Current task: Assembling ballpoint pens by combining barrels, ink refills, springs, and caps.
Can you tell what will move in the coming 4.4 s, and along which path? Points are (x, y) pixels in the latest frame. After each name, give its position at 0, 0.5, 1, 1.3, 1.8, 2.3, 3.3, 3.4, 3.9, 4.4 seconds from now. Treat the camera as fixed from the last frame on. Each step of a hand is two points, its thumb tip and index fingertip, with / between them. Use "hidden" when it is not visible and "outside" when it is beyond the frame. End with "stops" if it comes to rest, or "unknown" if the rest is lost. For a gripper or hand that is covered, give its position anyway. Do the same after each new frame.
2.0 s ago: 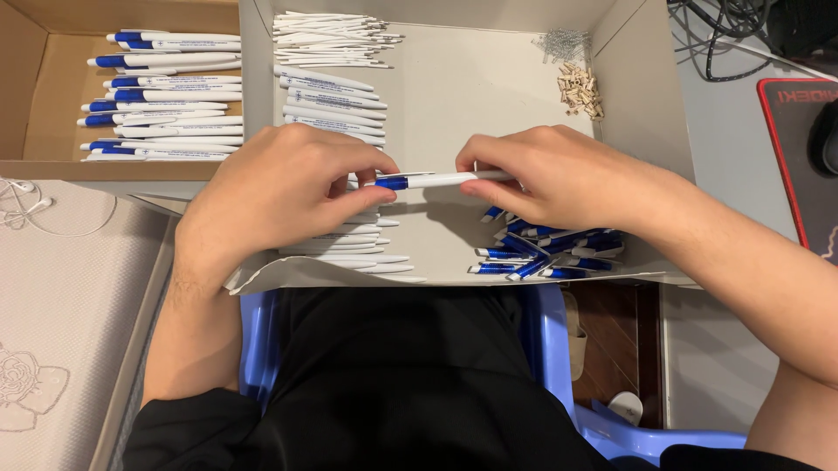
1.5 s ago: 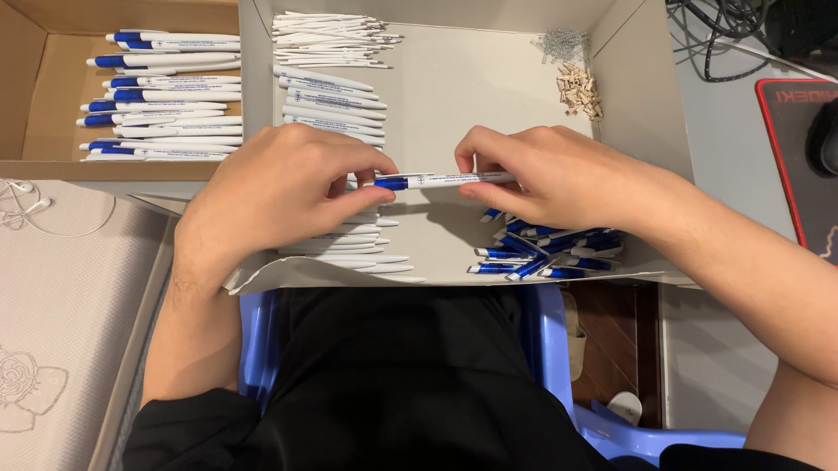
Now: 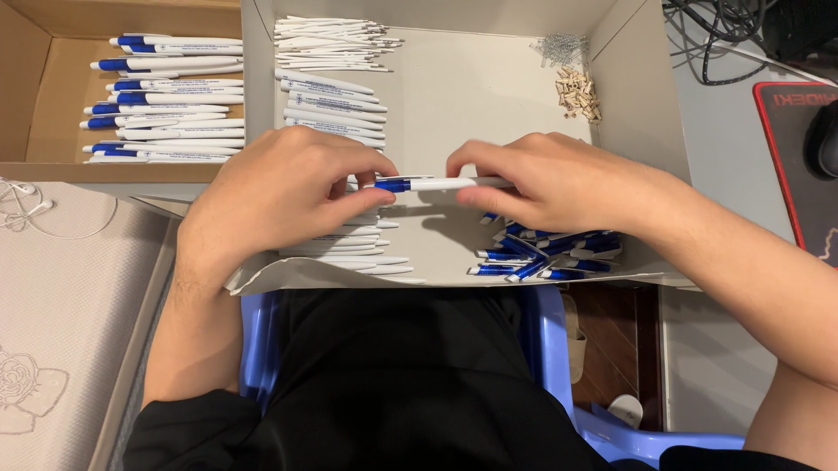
white pen barrel: (460, 183) (460, 182) (461, 181) (458, 181) (464, 170) (464, 172) (470, 143) (469, 144) (452, 154) (449, 162)
blue pen cap with white clip: (392, 184) (392, 184) (393, 184) (395, 185) (398, 176) (395, 174) (375, 121) (368, 115) (350, 126) (353, 137)
thin white ink refill: hidden hidden hidden hidden hidden hidden (424, 131) (425, 133) (406, 162) (404, 174)
left hand: (389, 193)/(387, 191) (389, 192)/(387, 190) (391, 194)/(389, 190) (390, 195)/(388, 191) (391, 177)/(370, 203) (402, 190)/(399, 166) (379, 140)/(367, 126) (368, 137)/(359, 123) (402, 173)/(358, 152) (396, 178)/(332, 159)
right hand: (467, 199)/(459, 184) (467, 193)/(459, 184) (471, 195)/(469, 181) (468, 190)/(462, 189) (470, 184)/(470, 169) (469, 183)/(468, 174) (476, 157)/(482, 156) (476, 158)/(478, 155) (465, 160)/(451, 153) (462, 165)/(453, 160)

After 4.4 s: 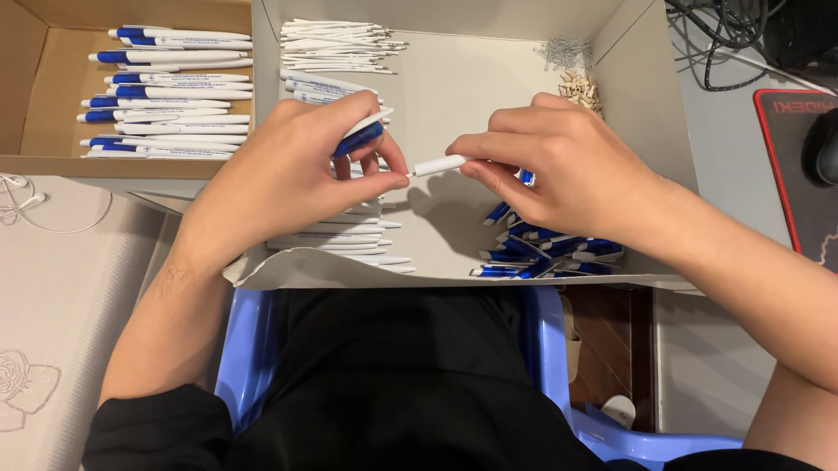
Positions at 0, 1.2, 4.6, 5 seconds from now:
white pen barrel: (454, 162) (416, 93) (439, 35) hidden
blue pen cap with white clip: (360, 136) (183, 127) hidden (459, 118)
thin white ink refill: (410, 174) (351, 112) hidden hidden
left hand: (402, 178)/(338, 158) (280, 135)/(198, 160) (436, 74)/(420, 52) (452, 127)/(450, 101)
right hand: (468, 166)/(459, 161) (441, 107)/(420, 89) (529, 12)/(503, 39) (473, 120)/(447, 121)

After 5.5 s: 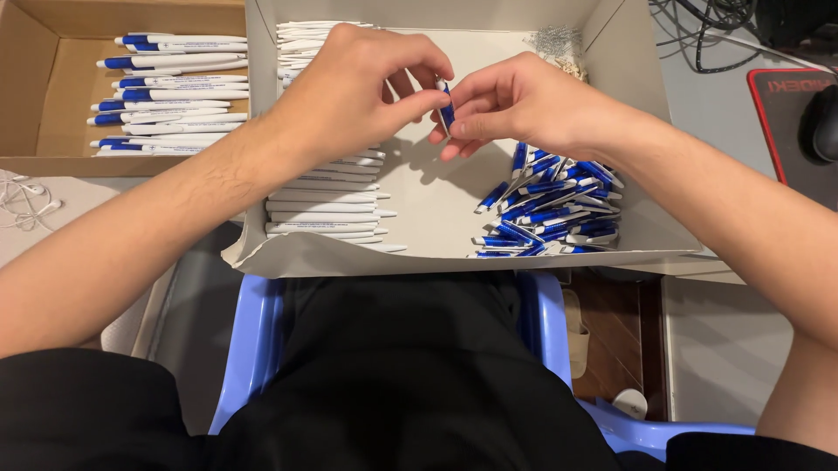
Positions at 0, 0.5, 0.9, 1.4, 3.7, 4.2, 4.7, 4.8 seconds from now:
blue pen cap with white clip: (445, 109) (445, 109) (442, 91) (453, 125) hidden hidden hidden hidden
white pen barrel: hidden hidden hidden hidden hidden hidden (401, 70) (444, 126)
left hand: (446, 99)/(445, 88) (447, 97)/(452, 99) (428, 90)/(429, 86) (438, 120)/(438, 124) unknown
right hand: (452, 129)/(433, 128) (454, 133)/(441, 131) (471, 114)/(478, 117) (587, 65)/(577, 82) (494, 136)/(509, 143) (509, 129)/(513, 139) (487, 92)/(484, 90) (481, 110)/(471, 89)

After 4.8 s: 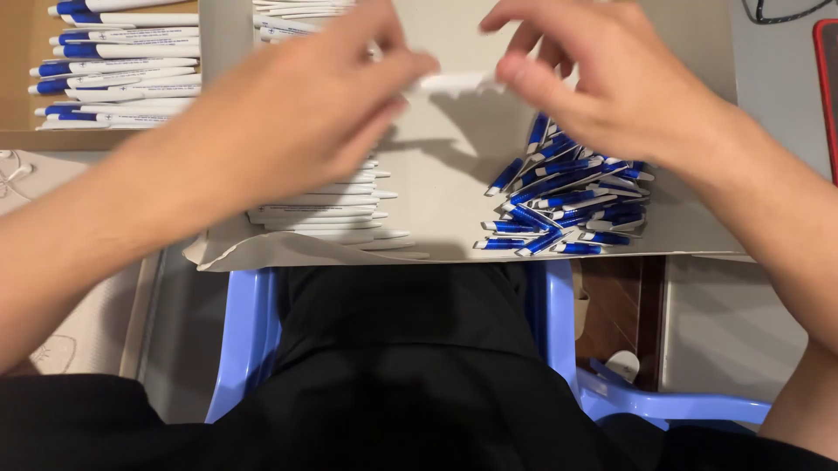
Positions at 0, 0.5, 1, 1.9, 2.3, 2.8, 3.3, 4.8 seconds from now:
white pen barrel: (458, 82) (470, 114) (471, 101) (470, 102) (470, 111) (470, 125) (477, 129) (483, 134)
blue pen cap with white clip: hidden (387, 126) (395, 115) (395, 111) (394, 119) (394, 130) (397, 135) (401, 140)
left hand: (398, 105)/(422, 71) (399, 143)/(409, 109) (408, 140)/(412, 94) (420, 144)/(412, 102) (405, 134)/(404, 120) (407, 148)/(400, 128) (411, 151)/(401, 136) (410, 155)/(409, 142)
right hand: (505, 62)/(493, 32) (496, 120)/(502, 104) (498, 97)/(507, 111) (497, 101)/(504, 116) (490, 114)/(501, 123) (493, 116)/(504, 139) (491, 140)/(503, 128) (494, 148)/(503, 138)

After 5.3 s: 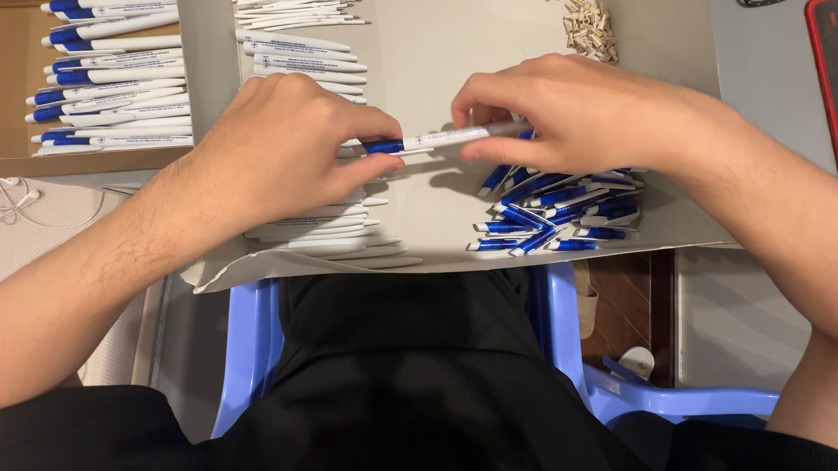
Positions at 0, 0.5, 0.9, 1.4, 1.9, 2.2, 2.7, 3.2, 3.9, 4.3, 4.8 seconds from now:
white pen barrel: (465, 135) (458, 137) (452, 138) (452, 139) (453, 137) (451, 139) (453, 140) (461, 139) (482, 106) (491, 88) (528, 127)
blue pen cap with white clip: (384, 147) (386, 147) (388, 147) (390, 147) (390, 146) (390, 147) (392, 147) (395, 147) (389, 126) (388, 110) (424, 95)
left hand: (394, 161)/(391, 146) (397, 162)/(394, 147) (397, 161)/(396, 145) (397, 161)/(396, 148) (398, 161)/(398, 147) (400, 162)/(399, 145) (398, 162)/(400, 147) (401, 163)/(402, 146) (387, 141)/(394, 123) (390, 129)/(391, 101) (391, 85)/(408, 74)
right hand: (471, 155)/(468, 133) (469, 143)/(461, 138) (470, 141)/(463, 142) (471, 138)/(479, 153) (471, 142)/(483, 148) (473, 137)/(465, 148) (474, 142)/(476, 153) (474, 152)/(447, 145) (488, 121)/(481, 108) (466, 98)/(525, 126) (484, 90)/(432, 110)

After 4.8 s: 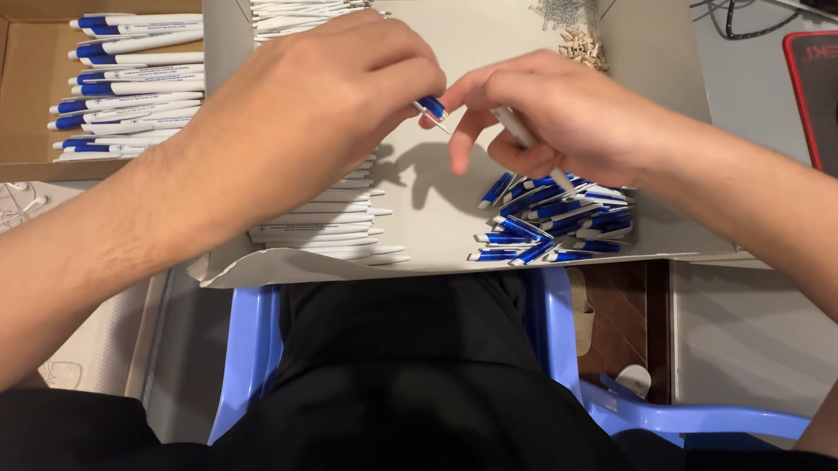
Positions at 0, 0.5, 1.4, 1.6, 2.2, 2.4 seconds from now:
white pen barrel: (526, 139) (523, 131) (568, 18) (574, 1) (590, 66) (595, 87)
blue pen cap with white clip: (431, 107) (428, 109) (369, 71) (369, 75) (384, 87) (393, 77)
left hand: (400, 97)/(417, 88) (370, 83)/(388, 94) (357, 84)/(346, 66) (356, 90)/(343, 71) (374, 100)/(349, 83) (386, 85)/(368, 81)
right hand: (486, 104)/(437, 122) (443, 128)/(425, 142) unknown

